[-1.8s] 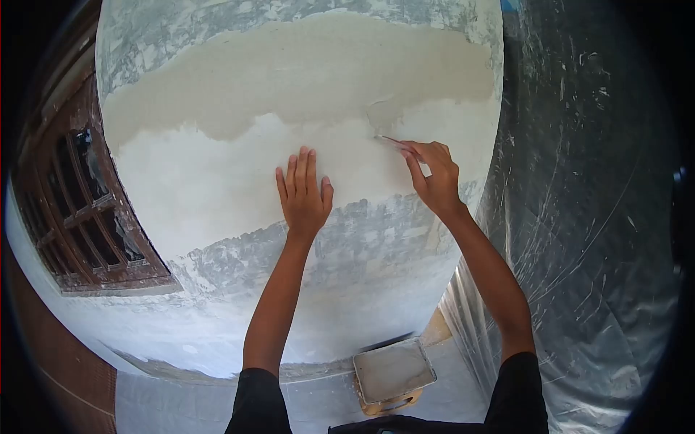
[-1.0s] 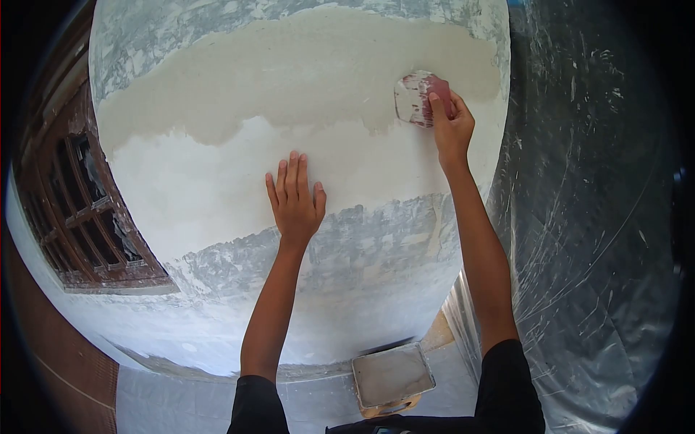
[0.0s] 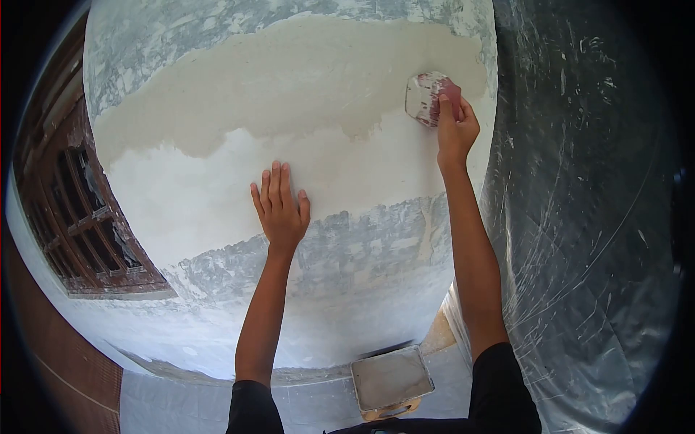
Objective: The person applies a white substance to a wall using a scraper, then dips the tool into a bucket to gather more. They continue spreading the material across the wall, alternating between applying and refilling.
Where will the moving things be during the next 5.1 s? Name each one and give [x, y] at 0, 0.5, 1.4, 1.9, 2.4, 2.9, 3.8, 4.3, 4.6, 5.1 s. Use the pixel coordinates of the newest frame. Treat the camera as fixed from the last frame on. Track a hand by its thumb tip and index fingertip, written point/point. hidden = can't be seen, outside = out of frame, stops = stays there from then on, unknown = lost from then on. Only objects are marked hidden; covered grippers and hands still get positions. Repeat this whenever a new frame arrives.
red plastic scraper: [432, 99] [435, 84] [431, 101] [393, 120] [393, 124] [438, 118] [432, 102] [418, 120] [415, 124] [415, 130]
right hand: [443, 95]/[447, 93] [446, 80]/[451, 80] [443, 98]/[447, 94] [403, 119]/[414, 108] [403, 122]/[412, 114] [445, 117]/[450, 115] [436, 101]/[440, 98] [430, 120]/[437, 115] [431, 121]/[437, 116] [436, 126]/[441, 120]

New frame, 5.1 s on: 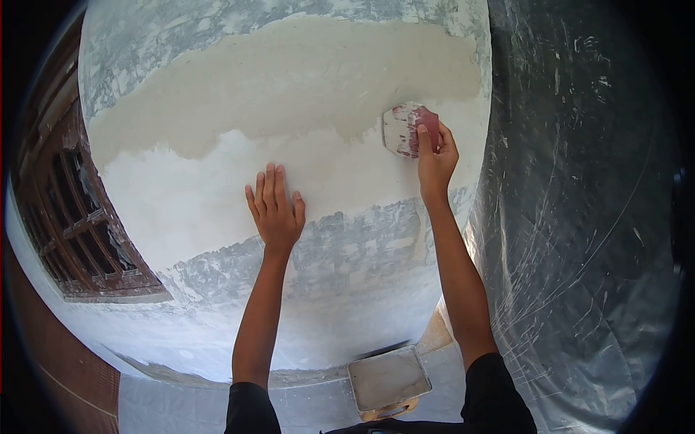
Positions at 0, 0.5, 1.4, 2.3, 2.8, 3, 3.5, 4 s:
red plastic scraper: [409, 130] [417, 124] [370, 111] [416, 95] [446, 100] [412, 99] [396, 104] [439, 109]
right hand: [430, 126]/[435, 120] [426, 124]/[432, 119] [388, 103]/[398, 93] [435, 92]/[441, 88] [451, 97]/[455, 95] [432, 97]/[436, 91] [410, 100]/[417, 95] [444, 107]/[449, 103]

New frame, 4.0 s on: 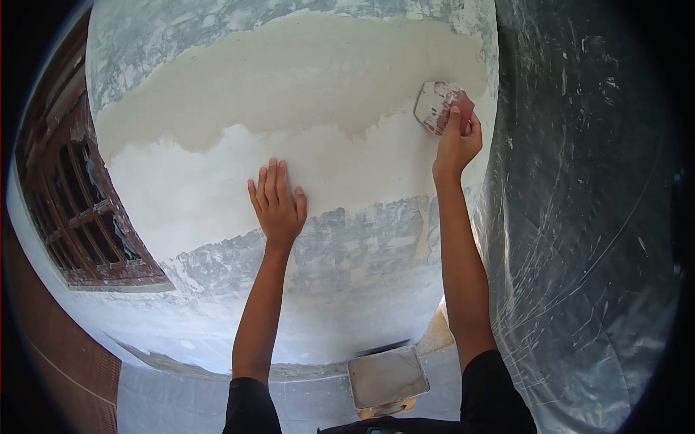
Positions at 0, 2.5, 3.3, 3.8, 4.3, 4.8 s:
red plastic scraper: [443, 107] [428, 110] [447, 121] [441, 184] [397, 340] [402, 389]
right hand: [448, 105]/[453, 102] [438, 108]/[444, 104] [455, 121]/[457, 117] [455, 184]/[454, 179] [400, 337]/[402, 334] [403, 387]/[408, 388]

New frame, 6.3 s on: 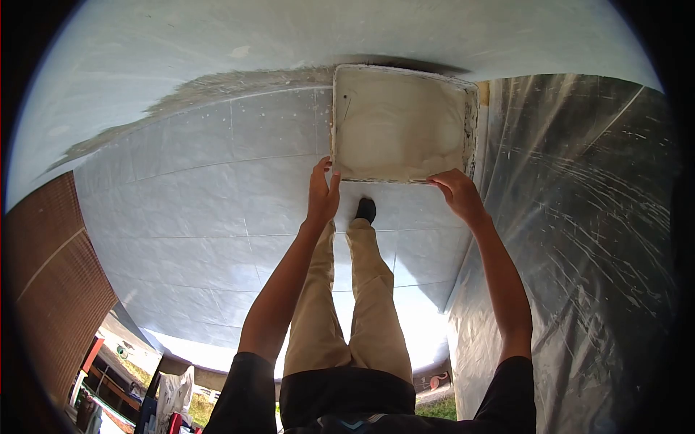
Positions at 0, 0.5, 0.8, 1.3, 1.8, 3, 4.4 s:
red plastic scraper: [430, 180] [418, 170] [421, 168] [419, 166] [421, 165] hidden hidden
left hand: [336, 172]/[328, 156] [336, 172]/[328, 159] [333, 175]/[325, 162] [329, 180]/[323, 166] [322, 180]/[315, 164] unknown
right hand: [435, 184]/[432, 178] [427, 170]/[424, 164] [430, 168]/[422, 157] [427, 162]/[414, 150] [425, 152]/[416, 141] unknown

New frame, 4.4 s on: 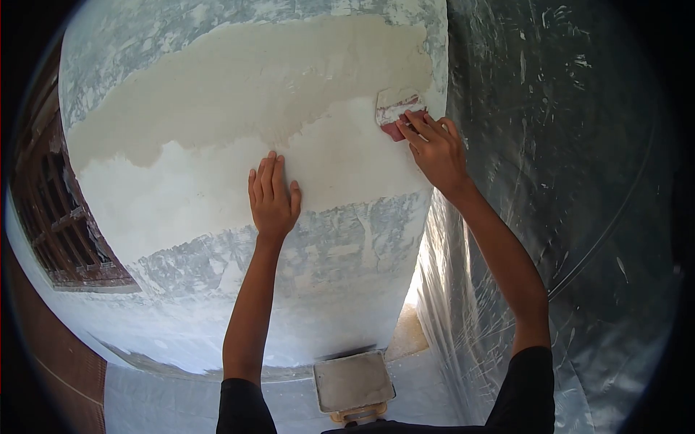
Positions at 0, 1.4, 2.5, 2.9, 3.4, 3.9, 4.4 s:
red plastic scraper: [400, 113] [411, 99] [424, 95] [414, 103] [454, 90] [426, 96] [444, 92]
right hand: [416, 137]/[403, 122] [422, 100]/[431, 83] [432, 95]/[443, 78] [428, 99]/[437, 81] [455, 89]/[468, 77] [442, 93]/[451, 78] [451, 89]/[459, 79]

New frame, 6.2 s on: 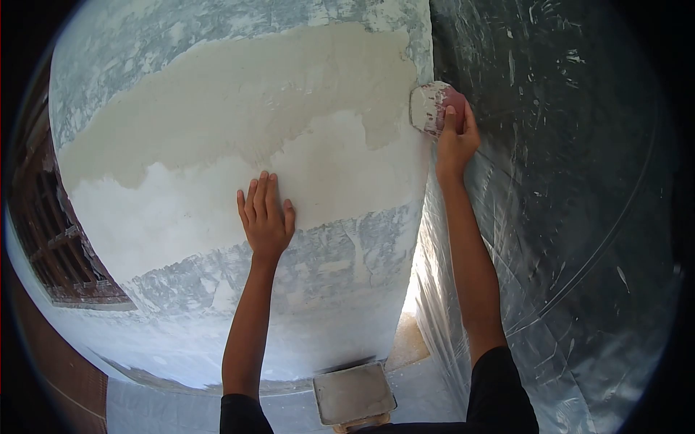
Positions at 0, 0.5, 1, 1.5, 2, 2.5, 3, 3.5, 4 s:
red plastic scraper: [438, 109] [437, 109] [434, 113] [430, 105] [404, 101] [417, 100] [407, 111] [398, 98] [436, 99]
right hand: [446, 107]/[455, 98] [451, 108]/[459, 98] [448, 110]/[458, 101] [444, 101]/[453, 94] [417, 97]/[425, 84] [426, 98]/[435, 88] [425, 106]/[432, 95] [411, 93]/[419, 81] [449, 97]/[456, 92]

